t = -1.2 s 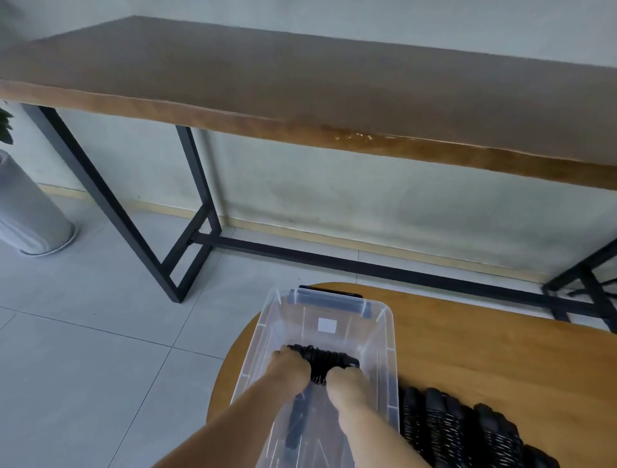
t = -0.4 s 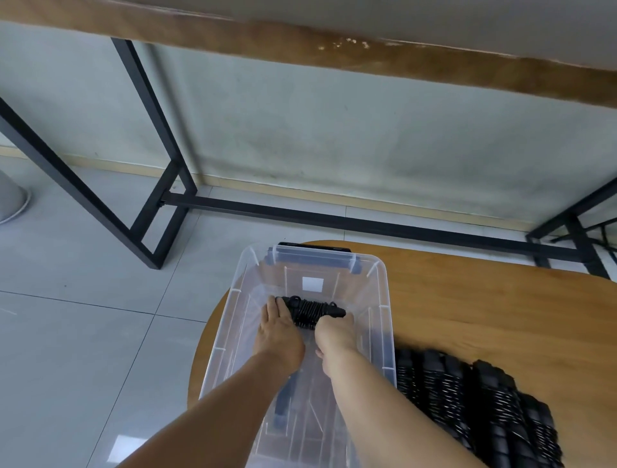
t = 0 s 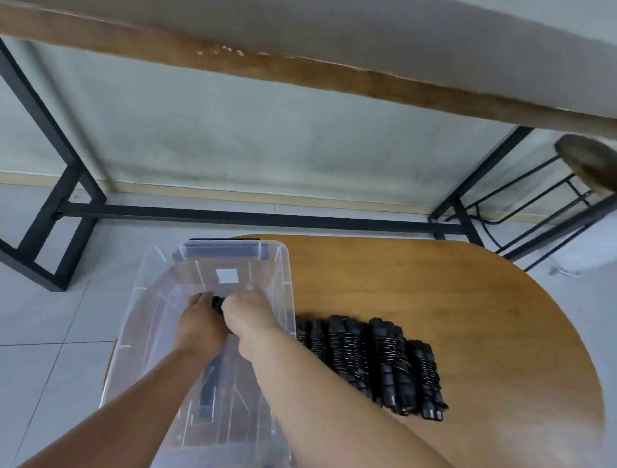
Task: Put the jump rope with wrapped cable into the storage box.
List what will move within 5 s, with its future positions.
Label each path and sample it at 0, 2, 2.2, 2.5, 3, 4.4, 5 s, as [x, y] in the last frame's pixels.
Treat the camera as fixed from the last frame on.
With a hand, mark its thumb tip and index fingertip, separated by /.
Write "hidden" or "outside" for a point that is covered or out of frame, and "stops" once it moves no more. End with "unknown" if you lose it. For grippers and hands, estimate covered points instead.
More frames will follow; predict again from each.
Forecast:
black jump rope with wrapped cable: [426, 378] [450, 345] [460, 314] [402, 309] [214, 335] [221, 330] [217, 335]
right hand: [232, 303]/[240, 288] [472, 327]/[450, 313] [484, 301]/[466, 286] [449, 315]/[429, 277] [230, 351]/[238, 326] [241, 343]/[254, 324] [316, 281]/[299, 255]

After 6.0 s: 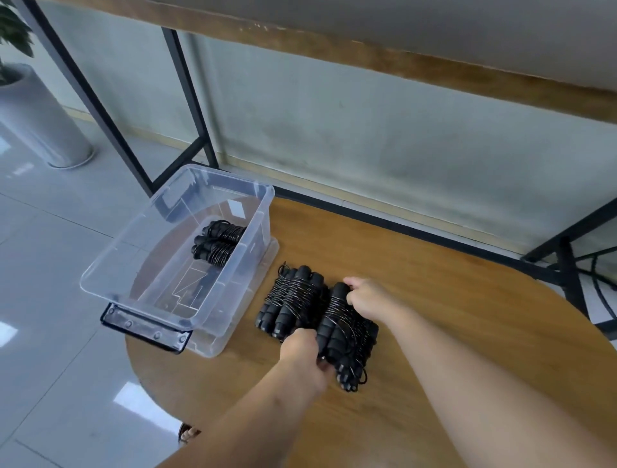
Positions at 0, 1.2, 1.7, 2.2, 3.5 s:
black jump rope with wrapped cable: [337, 320] [194, 256] [206, 273] [204, 273] [196, 271]
black jump rope with wrapped cable: [298, 300] [298, 300] [298, 300] [298, 300] [288, 291]
left hand: [318, 339]/[325, 334] [170, 245]/[179, 246] [186, 255]/[189, 263] [188, 262]/[192, 266] [291, 315]/[293, 314]
right hand: [354, 298]/[342, 277] [203, 261]/[201, 258] unknown

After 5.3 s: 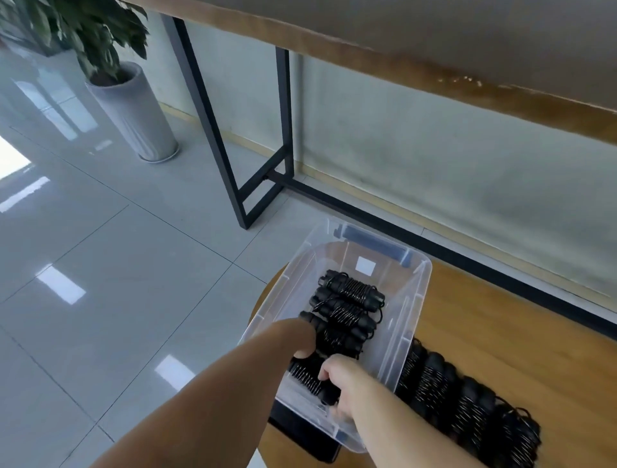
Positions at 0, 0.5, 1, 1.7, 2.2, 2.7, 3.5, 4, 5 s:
black jump rope with wrapped cable: [511, 439] [511, 439] [511, 439] [511, 439] [512, 449] [541, 420] [352, 282] [356, 283] [350, 279]
left hand: [295, 342]/[293, 352] [292, 350]/[284, 351] [365, 281]/[368, 294] outside outside outside/[497, 430] [323, 267]/[322, 268] [331, 279]/[330, 270] [492, 299]/[492, 296]
right hand: [324, 387]/[323, 382] [320, 360]/[319, 360] [408, 319]/[391, 309] [565, 428]/[535, 400] [550, 437]/[516, 402] [603, 435]/[552, 386] [371, 303]/[379, 294] [367, 297]/[368, 295] [519, 290]/[517, 290]

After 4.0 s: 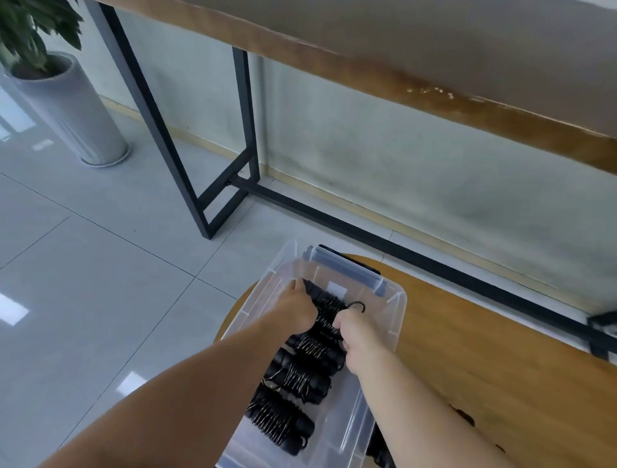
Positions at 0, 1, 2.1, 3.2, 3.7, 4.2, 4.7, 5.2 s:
black jump rope with wrapped cable: outside outside outside [327, 333] [310, 344] [321, 346] [308, 336] [308, 336]
left hand: [299, 307]/[298, 295] [474, 338]/[472, 332] outside [277, 326]/[284, 339] [280, 325]/[279, 332] [288, 338]/[283, 313] [358, 297]/[366, 289] [463, 413]/[463, 399]
right hand: [338, 327]/[339, 324] [499, 322]/[498, 323] outside/[499, 444] [341, 381]/[352, 348] [321, 369]/[324, 364] [324, 355]/[334, 349] [403, 315]/[398, 309] [482, 385]/[474, 388]

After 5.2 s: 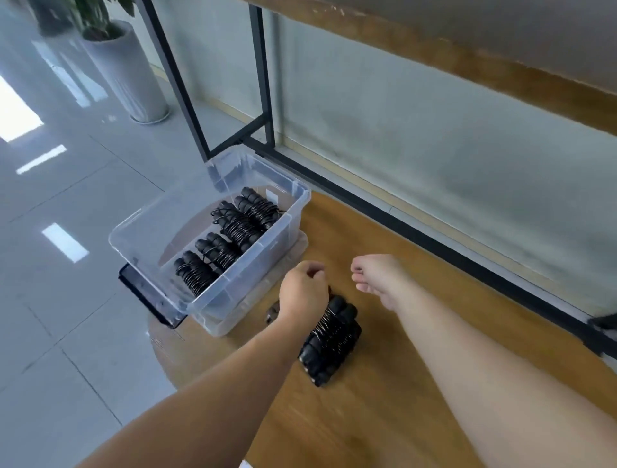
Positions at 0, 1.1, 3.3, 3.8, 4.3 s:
black jump rope with wrapped cable: [328, 330] [330, 327] [223, 251] [216, 255] [205, 249]
left hand: [317, 270]/[325, 266] [305, 337]/[315, 344] [192, 234]/[209, 206] [190, 231]/[209, 210] [211, 187]/[223, 185]
right hand: [354, 268]/[349, 271] [364, 323]/[358, 321] [221, 258]/[233, 261] unknown

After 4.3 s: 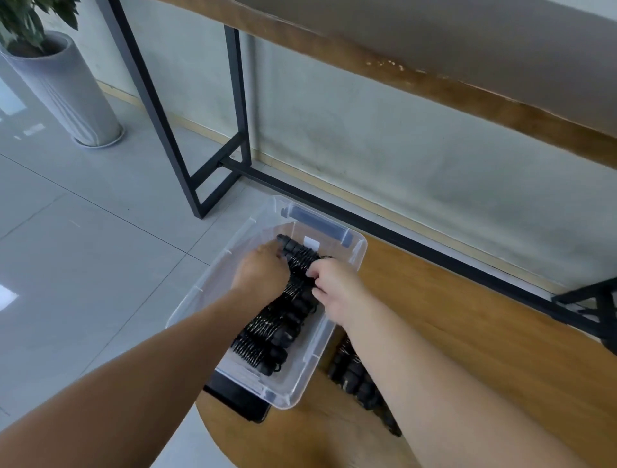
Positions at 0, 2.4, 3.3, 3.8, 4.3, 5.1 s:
black jump rope with wrapped cable: [355, 371] [258, 325] [250, 347] [259, 350] stops
black jump rope with wrapped cable: [388, 415] [388, 415] [388, 415] [388, 415] [388, 415] [417, 392]
left hand: [275, 253]/[280, 245] [233, 272]/[225, 284] [219, 330]/[215, 341] [237, 314]/[239, 323] [398, 311]/[399, 314] [396, 396]/[392, 396]
right hand: [310, 272]/[313, 267] [276, 334]/[276, 324] [256, 361]/[262, 353] [277, 325]/[283, 319] [410, 295]/[405, 299] [425, 375]/[409, 348]

